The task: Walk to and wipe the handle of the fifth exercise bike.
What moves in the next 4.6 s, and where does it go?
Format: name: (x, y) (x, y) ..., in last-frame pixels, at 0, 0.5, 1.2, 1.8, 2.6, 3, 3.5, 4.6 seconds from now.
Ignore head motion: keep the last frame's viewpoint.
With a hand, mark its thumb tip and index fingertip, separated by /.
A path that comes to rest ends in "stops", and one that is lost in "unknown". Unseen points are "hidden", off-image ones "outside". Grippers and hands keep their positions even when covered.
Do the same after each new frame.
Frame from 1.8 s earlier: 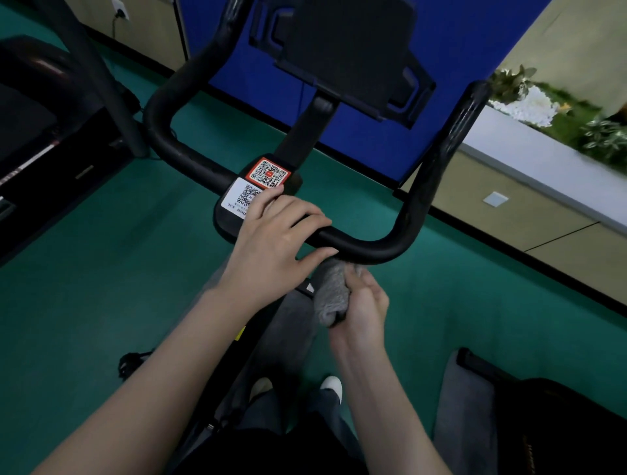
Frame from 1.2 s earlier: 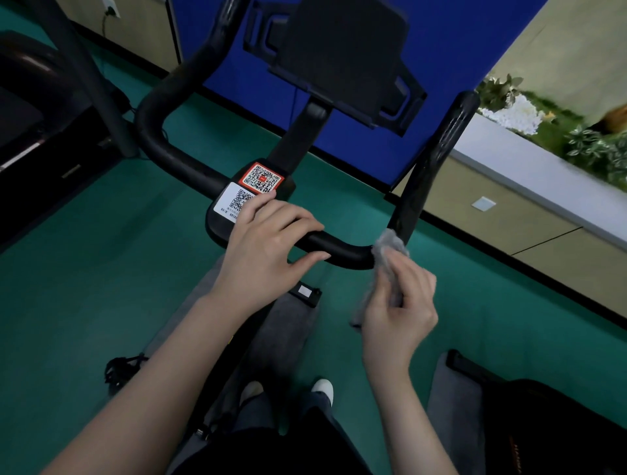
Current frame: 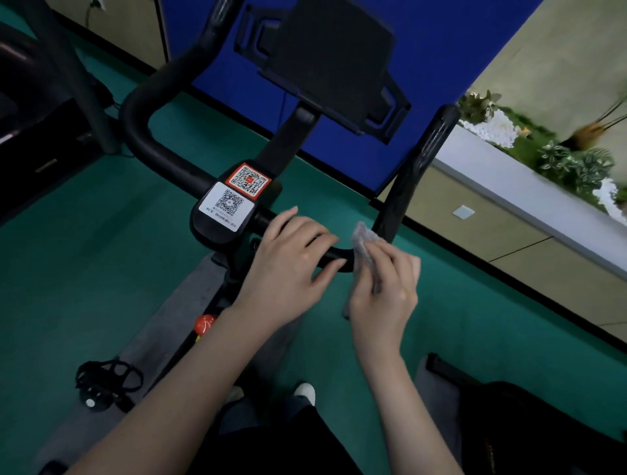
gray cleaning cloth: (363, 259) (380, 265) (346, 293) (404, 258) (381, 209) (377, 214) (381, 204) (408, 205)
left hand: (340, 256)/(331, 241) (359, 258)/(350, 247) (357, 256)/(352, 247) (370, 258)/(355, 244) (375, 254)/(359, 247) (376, 254)/(360, 244) (378, 252)/(363, 244) (398, 230)/(380, 218)
right hand: (371, 256)/(368, 244) (395, 254)/(396, 246) (351, 268)/(351, 254) (414, 244)/(413, 234) (364, 212)/(368, 211) (355, 224)/(359, 220) (364, 218)/(364, 212) (411, 195)/(408, 188)

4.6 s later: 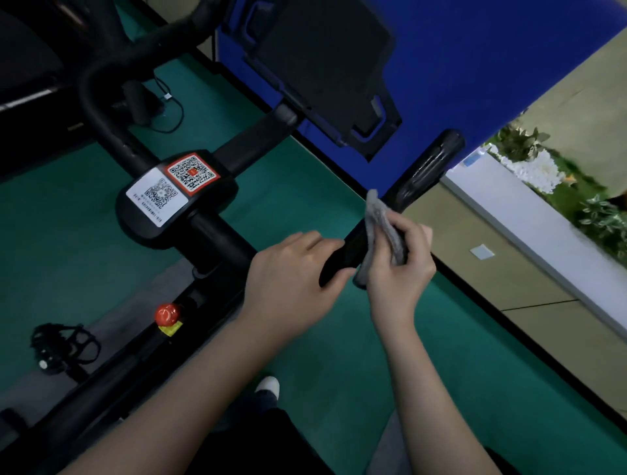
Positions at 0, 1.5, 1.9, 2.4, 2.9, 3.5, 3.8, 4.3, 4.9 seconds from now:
gray cleaning cloth: (378, 237) (372, 261) (392, 239) (405, 212) (392, 213) (405, 182) (375, 196) (400, 160) (426, 156)
left hand: (354, 264)/(341, 245) (358, 257)/(348, 235) (369, 237)/(369, 216) (369, 239)/(367, 215) (372, 239)/(368, 214) (372, 239)/(368, 214) (372, 239)/(367, 217) (373, 237)/(368, 210) (393, 212)/(381, 176)
right hand: (384, 226)/(382, 217) (386, 243)/(383, 240) (390, 231)/(396, 222) (400, 205)/(404, 194) (390, 209)/(388, 195) (398, 175)/(392, 165) (372, 197)/(362, 194) (389, 154)/(398, 167) (432, 154)/(430, 150)

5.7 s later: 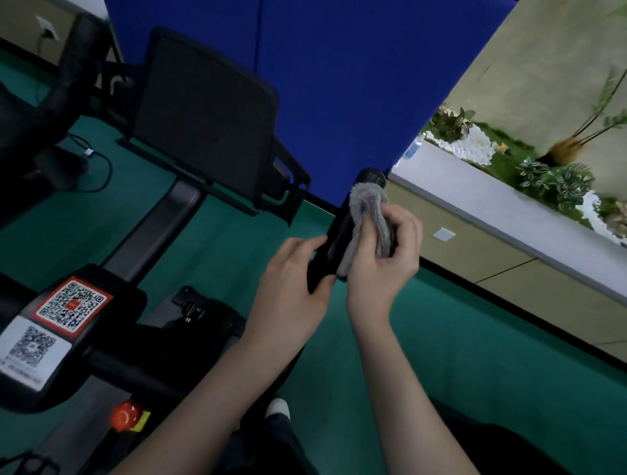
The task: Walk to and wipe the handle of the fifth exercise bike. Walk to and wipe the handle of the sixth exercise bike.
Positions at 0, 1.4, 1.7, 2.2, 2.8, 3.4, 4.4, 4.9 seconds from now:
gray cleaning cloth: (365, 223) (353, 259) (362, 237) (385, 173) (375, 166) (373, 246) (435, 382) outside
left hand: (331, 272)/(330, 232) (329, 272)/(330, 236) (338, 261)/(328, 220) (341, 251)/(339, 213) (343, 252)/(337, 213) (341, 253)/(339, 215) (393, 324)/(381, 274) (529, 431)/(512, 379)
right hand: (373, 218)/(375, 210) (340, 227)/(333, 221) (361, 208)/(352, 198) (377, 158)/(372, 150) (348, 160)/(348, 165) (375, 226)/(374, 221) (432, 354)/(435, 354) (605, 470)/(616, 472)

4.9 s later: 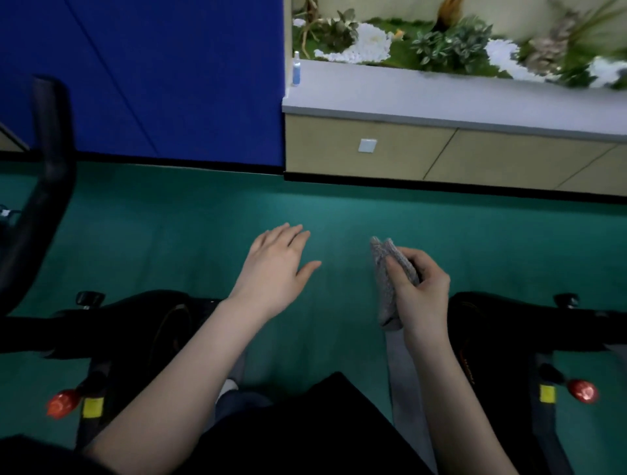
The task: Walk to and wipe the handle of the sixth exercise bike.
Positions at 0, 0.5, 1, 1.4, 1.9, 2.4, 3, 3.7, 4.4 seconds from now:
gray cleaning cloth: (390, 280) (415, 245) (383, 174) (348, 124) (329, 55) (237, 34) (141, 16) (48, 10) outside
left hand: (319, 257)/(307, 222) (334, 248)/(320, 219) (307, 194)/(290, 184) (287, 162)/(273, 159) (269, 112)/(253, 116) (212, 89)/(197, 96) (119, 76)/(103, 85) (45, 72)/(29, 88) outside
right hand: (388, 259)/(386, 255) (410, 228)/(412, 224) (378, 163)/(376, 159) (342, 116)/(339, 110) (319, 48)/(318, 46) (225, 29)/(223, 25) (128, 16)/(124, 11) (34, 13)/(29, 6) outside

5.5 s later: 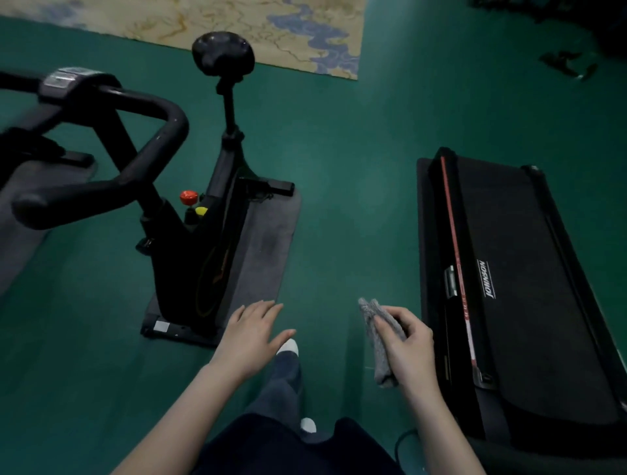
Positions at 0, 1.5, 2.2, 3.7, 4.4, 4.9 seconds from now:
gray cleaning cloth: (381, 339) (324, 108) (238, 84) (65, 108) (38, 184) (44, 190)
left hand: (293, 325)/(282, 296) (275, 152)/(249, 152) (227, 153)/(200, 159) (111, 182)/(73, 232) (93, 193)/(59, 201) (97, 198)/(61, 207)
right hand: (374, 318)/(373, 315) (311, 103)/(310, 97) (225, 81)/(220, 76) (58, 117)/(49, 113) (36, 187)/(53, 208) (11, 191)/(8, 216)

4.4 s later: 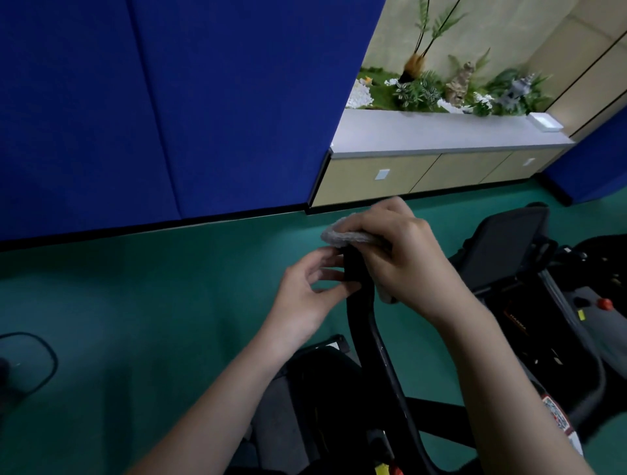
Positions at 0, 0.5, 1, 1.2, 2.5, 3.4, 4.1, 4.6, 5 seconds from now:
gray cleaning cloth: (359, 241) (370, 257) (375, 277) (364, 310) (381, 282) (335, 291) (343, 261) (372, 248) (375, 241)
left hand: (357, 285)/(354, 254) (353, 286)/(352, 255) (348, 286)/(348, 251) (345, 279)/(347, 251) (349, 277)/(349, 257) (359, 309)/(351, 310) (362, 309)/(352, 309) (361, 288)/(345, 255) (355, 291)/(351, 252)
right hand: (358, 240)/(334, 232) (375, 239)/(359, 228) (381, 272)/(379, 244) (372, 317)/(365, 289) (386, 272)/(379, 253) (331, 283)/(323, 293) (330, 285)/(329, 289) (378, 242)/(370, 241) (388, 236)/(380, 227)

